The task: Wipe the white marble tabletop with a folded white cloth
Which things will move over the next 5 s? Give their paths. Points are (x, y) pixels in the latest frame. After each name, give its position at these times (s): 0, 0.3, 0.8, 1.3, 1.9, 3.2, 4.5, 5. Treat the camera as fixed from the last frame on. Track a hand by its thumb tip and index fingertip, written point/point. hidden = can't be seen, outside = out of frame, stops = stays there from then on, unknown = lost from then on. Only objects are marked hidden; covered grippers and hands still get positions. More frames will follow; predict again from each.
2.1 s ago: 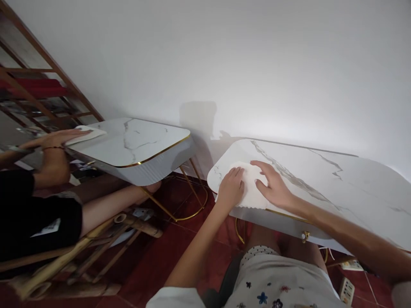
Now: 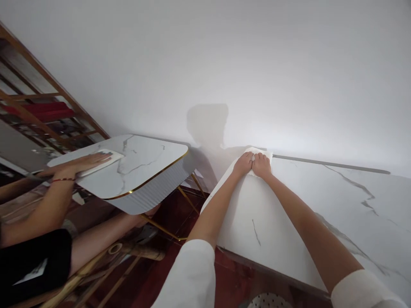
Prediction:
folded white cloth: (257, 161) (256, 169) (247, 192) (243, 217) (264, 204) (269, 157) (266, 200) (262, 227)
left hand: (250, 160)/(255, 155) (248, 168)/(254, 162) (236, 191)/(243, 181) (232, 218)/(241, 201) (256, 202)/(263, 192) (264, 156)/(268, 155) (257, 199)/(264, 189) (254, 228)/(263, 210)
right hand: (255, 161)/(255, 157) (253, 170)/(253, 164) (241, 194)/(243, 186) (238, 222)/(239, 206) (261, 204)/(259, 195) (269, 158)/(267, 155) (262, 202)/(261, 192) (261, 233)/(257, 218)

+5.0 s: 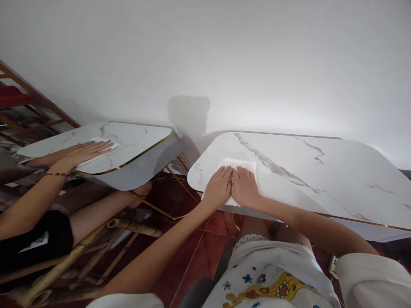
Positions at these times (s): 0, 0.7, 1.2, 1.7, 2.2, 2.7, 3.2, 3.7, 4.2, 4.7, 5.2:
folded white cloth: (235, 180) (258, 152) (257, 135) (259, 134) (267, 138) (267, 150) (262, 171) (269, 182) (276, 163) (272, 141) (273, 135)
left hand: (229, 180)/(236, 169) (254, 152)/(258, 150) (254, 137)/(257, 135) (257, 134)/(259, 133) (264, 139)/(268, 137) (262, 150)/(267, 148) (256, 171)/(262, 163) (266, 183)/(270, 172) (273, 161)/(277, 158) (269, 142)/(272, 141) (271, 136)/(273, 134)
right hand: (234, 182)/(231, 174) (258, 153)/(256, 149) (258, 137)/(256, 134) (261, 135)/(258, 132) (268, 140)/(266, 136) (267, 151)/(264, 146) (261, 172)/(259, 164) (271, 184)/(266, 173) (276, 163)/(273, 156) (273, 143)/(270, 139) (274, 137)/(271, 133)

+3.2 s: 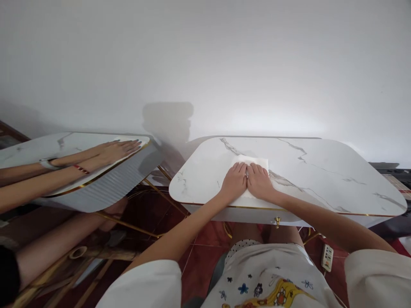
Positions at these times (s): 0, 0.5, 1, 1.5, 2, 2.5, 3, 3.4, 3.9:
folded white cloth: (250, 175) (257, 185) (263, 166) (258, 145) (258, 138) (268, 140) (270, 150) (268, 166) (266, 181)
left hand: (244, 176)/(249, 167) (254, 187)/(258, 175) (259, 165)/(263, 161) (255, 145)/(258, 144) (257, 140)/(259, 138) (266, 142)/(268, 140) (266, 151)/(269, 149) (264, 166)/(267, 162) (263, 182)/(265, 172)
right hand: (249, 177)/(246, 168) (259, 188)/(253, 177) (263, 166)/(260, 160) (259, 147)/(256, 142) (260, 140)/(257, 136) (269, 143)/(266, 139) (270, 152)/(267, 147) (268, 167)/(264, 160) (268, 183)/(263, 173)

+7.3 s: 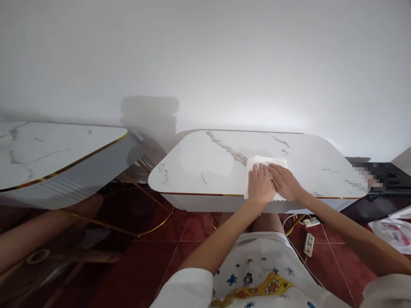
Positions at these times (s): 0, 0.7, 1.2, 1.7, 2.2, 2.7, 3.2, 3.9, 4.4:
folded white cloth: (266, 176) (272, 150) (267, 136) (272, 133) (274, 135) (277, 145) (276, 166) (290, 173) (281, 147)
left hand: (269, 177)/(267, 166) (273, 150)/(272, 145) (268, 137)/(268, 134) (274, 134)/(274, 131) (276, 136)/(276, 133) (278, 147)/(277, 144) (277, 167)/(274, 159) (295, 175)/(289, 163) (284, 151)/(281, 143)
right hand: (272, 177)/(265, 168) (275, 150)/(270, 145) (270, 137)/(265, 134) (276, 134)/(271, 131) (278, 137)/(274, 133) (280, 147)/(275, 143) (279, 167)/(273, 159) (296, 173)/(287, 165) (285, 150)/(279, 145)

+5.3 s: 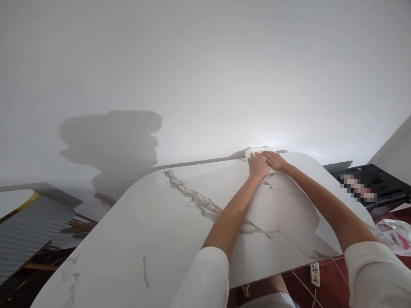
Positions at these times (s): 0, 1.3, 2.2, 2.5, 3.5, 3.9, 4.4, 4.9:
folded white cloth: (261, 157) (280, 197) (301, 219) (300, 197) (272, 160) (272, 156) (277, 158) (288, 177)
left hand: (264, 160)/(261, 155) (285, 202)/(279, 188) (312, 227)/(298, 204) (309, 205)/(299, 189) (278, 163)/(275, 157) (277, 158)/(274, 153) (282, 161)/(280, 156) (293, 181)/(289, 173)
right hand: (266, 159)/(260, 155) (285, 197)/(276, 187) (310, 220)/(296, 204) (306, 198)/(296, 187) (280, 162)/(273, 157) (278, 158)/(272, 153) (284, 161)/(278, 155) (294, 179)/(288, 171)

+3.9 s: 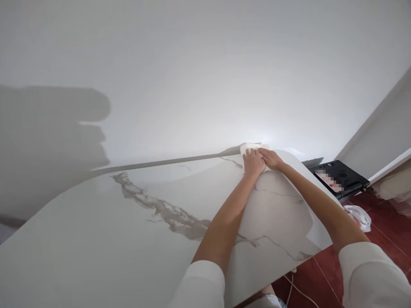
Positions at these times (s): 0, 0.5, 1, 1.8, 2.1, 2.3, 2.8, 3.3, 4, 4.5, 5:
folded white cloth: (255, 154) (261, 156) (272, 176) (301, 214) (300, 200) (290, 185) (270, 166) (262, 154) (265, 154) (277, 168) (292, 194)
left hand: (261, 157)/(258, 151) (266, 160)/(263, 154) (277, 181)/(273, 172) (309, 223)/(298, 203) (307, 205)/(299, 190) (298, 193)/(292, 181) (275, 171)/(273, 164) (267, 158)/(265, 153) (271, 157)/(269, 153) (285, 172)/(282, 165) (299, 202)/(293, 189)
right hand: (262, 156)/(255, 151) (267, 159)/(262, 153) (278, 179)/(272, 170) (307, 216)/(295, 201) (305, 199)/(295, 187) (296, 189)/(288, 178) (276, 169)/(270, 163) (268, 157)/(262, 152) (272, 156)/(265, 151) (285, 170)/(277, 163) (297, 197)/(288, 185)

